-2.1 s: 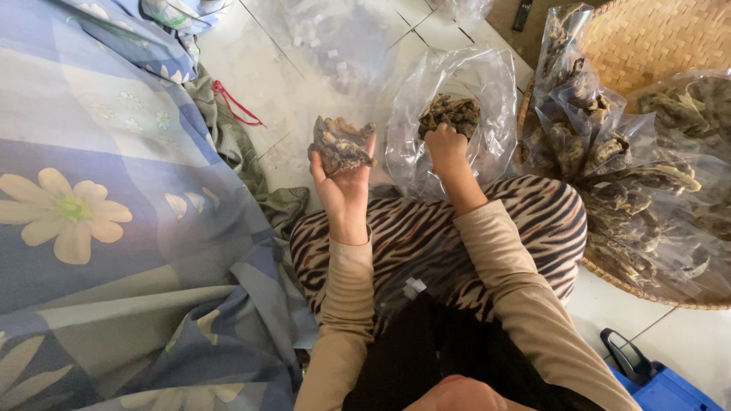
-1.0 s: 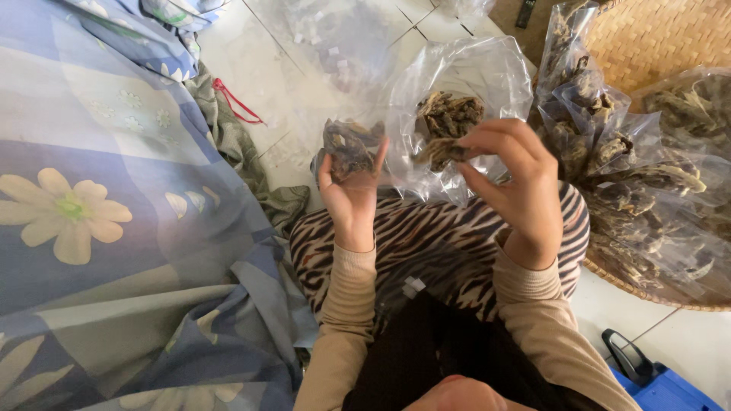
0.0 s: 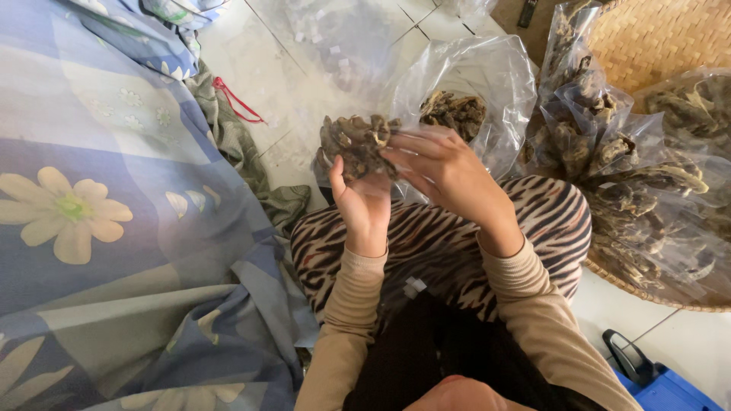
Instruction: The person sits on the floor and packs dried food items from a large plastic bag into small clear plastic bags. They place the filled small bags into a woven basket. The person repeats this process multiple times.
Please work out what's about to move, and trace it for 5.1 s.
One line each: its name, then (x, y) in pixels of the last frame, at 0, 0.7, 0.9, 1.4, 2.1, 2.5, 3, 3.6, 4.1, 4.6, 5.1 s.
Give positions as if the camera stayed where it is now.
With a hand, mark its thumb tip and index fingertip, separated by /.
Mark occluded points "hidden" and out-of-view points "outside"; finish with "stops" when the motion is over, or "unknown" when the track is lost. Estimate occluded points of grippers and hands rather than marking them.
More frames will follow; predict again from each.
small clear bag of dried food: (359, 146) (377, 156) (406, 168) (404, 243) (446, 242) (450, 244) (361, 123) (370, 142) (396, 147) (398, 146) (398, 161)
left hand: (336, 160)/(356, 136) (348, 167)/(367, 137) (355, 211)/(370, 189) (420, 275)/(403, 241) (441, 269)/(433, 231) (449, 268)/(435, 213) (357, 132)/(321, 89) (378, 156)/(341, 109) (409, 172)/(381, 107) (412, 177)/(384, 107) (415, 191)/(388, 120)
right hand: (401, 174)/(389, 148) (435, 212)/(431, 195) (443, 197)/(442, 189) (411, 265)/(399, 249) (515, 212)/(516, 209) (534, 211)/(534, 204) (434, 141)/(435, 141) (445, 159)/(449, 134) (457, 150)/(466, 130) (461, 141)/(463, 122) (535, 130)/(554, 88)

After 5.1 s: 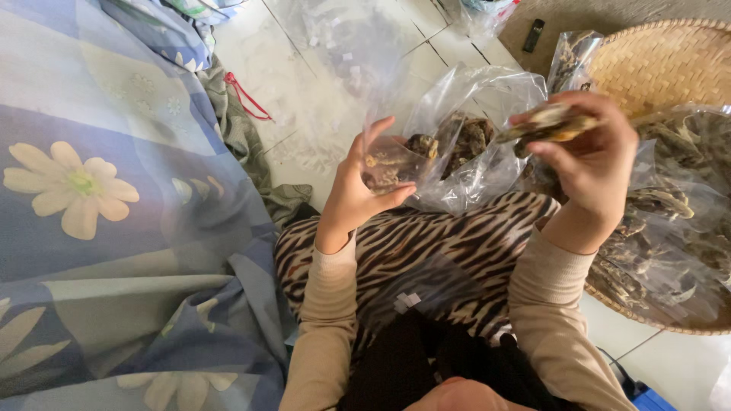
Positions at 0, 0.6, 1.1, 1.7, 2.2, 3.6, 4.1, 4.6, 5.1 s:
small clear bag of dried food: (397, 160) (444, 170) (459, 185) (457, 187) (458, 189) (452, 182) (449, 183) (389, 145) (377, 132)
pale dried food piece: (548, 123) (508, 165) (484, 180) (477, 183) (472, 188) (467, 184) hidden hidden hidden
left hand: (412, 190)/(390, 120) (442, 198)/(437, 133) (451, 208)/(467, 149) (457, 214)/(473, 149) (461, 214)/(470, 145) (453, 207)/(464, 141) (452, 207)/(463, 152) (370, 149)/(337, 98) (378, 146)/(324, 96)
right hand: (530, 135)/(549, 95) (500, 176)/(540, 140) (491, 188)/(493, 169) (473, 186)/(485, 170) (463, 180)/(485, 173) (495, 181)/(490, 173) (470, 181)/(459, 167) (441, 147)/(433, 144) (426, 152)/(429, 152)

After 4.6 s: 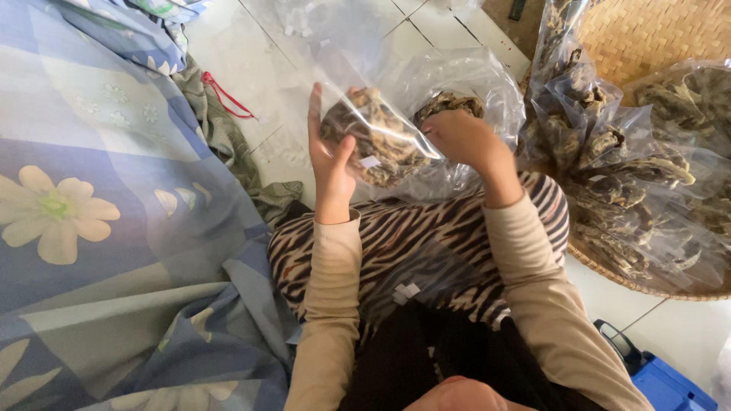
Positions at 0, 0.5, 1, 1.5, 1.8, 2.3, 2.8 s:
small clear bag of dried food: (375, 135) (362, 122) (363, 126) (388, 147) (449, 165) (461, 170) (456, 176)
long dried food piece: hidden hidden hidden (508, 131) (538, 141) (479, 162) (472, 163)
left hand: (355, 140)/(318, 87) (363, 137)/(305, 85) (382, 147)/(326, 88) (416, 176)/(369, 106) (456, 199)/(442, 127) (458, 200)/(457, 134) (456, 199)/(460, 136)
right hand: (432, 134)/(423, 131) (418, 138)/(421, 139) (434, 143)/(430, 138) (545, 110)/(549, 101) (589, 131)/(594, 125) (492, 164)/(481, 148) (476, 167)/(471, 148)

